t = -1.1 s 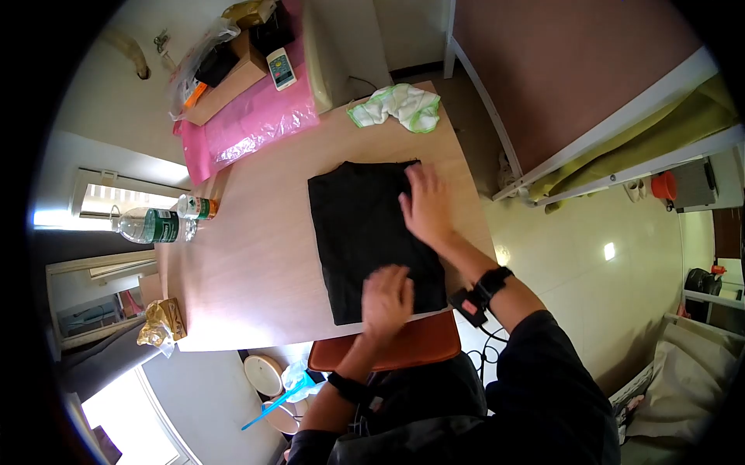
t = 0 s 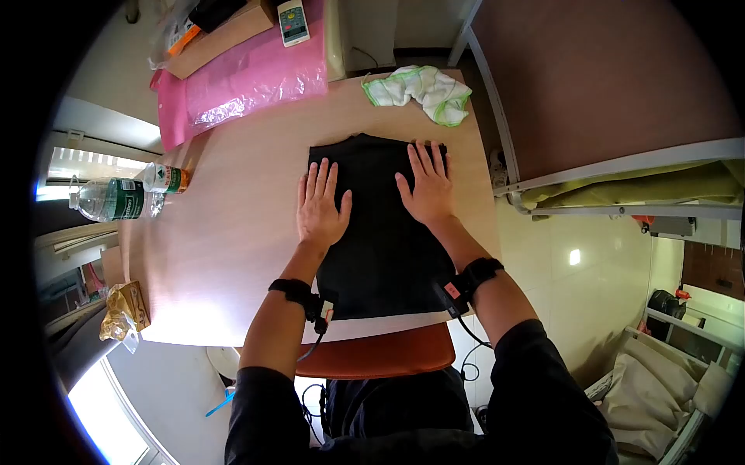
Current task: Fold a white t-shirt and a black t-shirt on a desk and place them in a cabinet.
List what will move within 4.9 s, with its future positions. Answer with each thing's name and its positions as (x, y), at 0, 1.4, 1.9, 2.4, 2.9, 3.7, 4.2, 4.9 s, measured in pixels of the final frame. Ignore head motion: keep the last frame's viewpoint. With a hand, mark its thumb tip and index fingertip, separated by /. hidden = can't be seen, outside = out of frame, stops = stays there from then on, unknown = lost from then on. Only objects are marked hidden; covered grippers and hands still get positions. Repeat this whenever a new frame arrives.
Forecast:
folded black t-shirt: (378, 227) (385, 260) (396, 343) outside outside outside outside outside
left hand: (347, 188)/(333, 160) (346, 301)/(348, 294) (344, 360)/(352, 350) outside outside outside outside outside/(328, 463)
right hand: (401, 171)/(413, 143) (434, 282)/(453, 267) (437, 376)/(425, 370) outside outside outside outside outside

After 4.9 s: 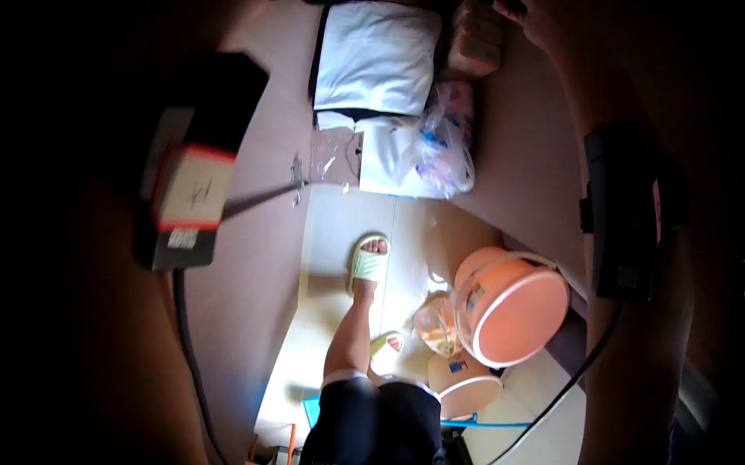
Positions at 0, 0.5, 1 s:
folded black t-shirt: (376, 198) (374, 68) (377, 65)
left hand: (385, 235)/(380, 232) (332, 79)/(313, 71) (330, 129)/(329, 133)
right hand: outside (423, 83)/(439, 85) (413, 119)/(409, 119)

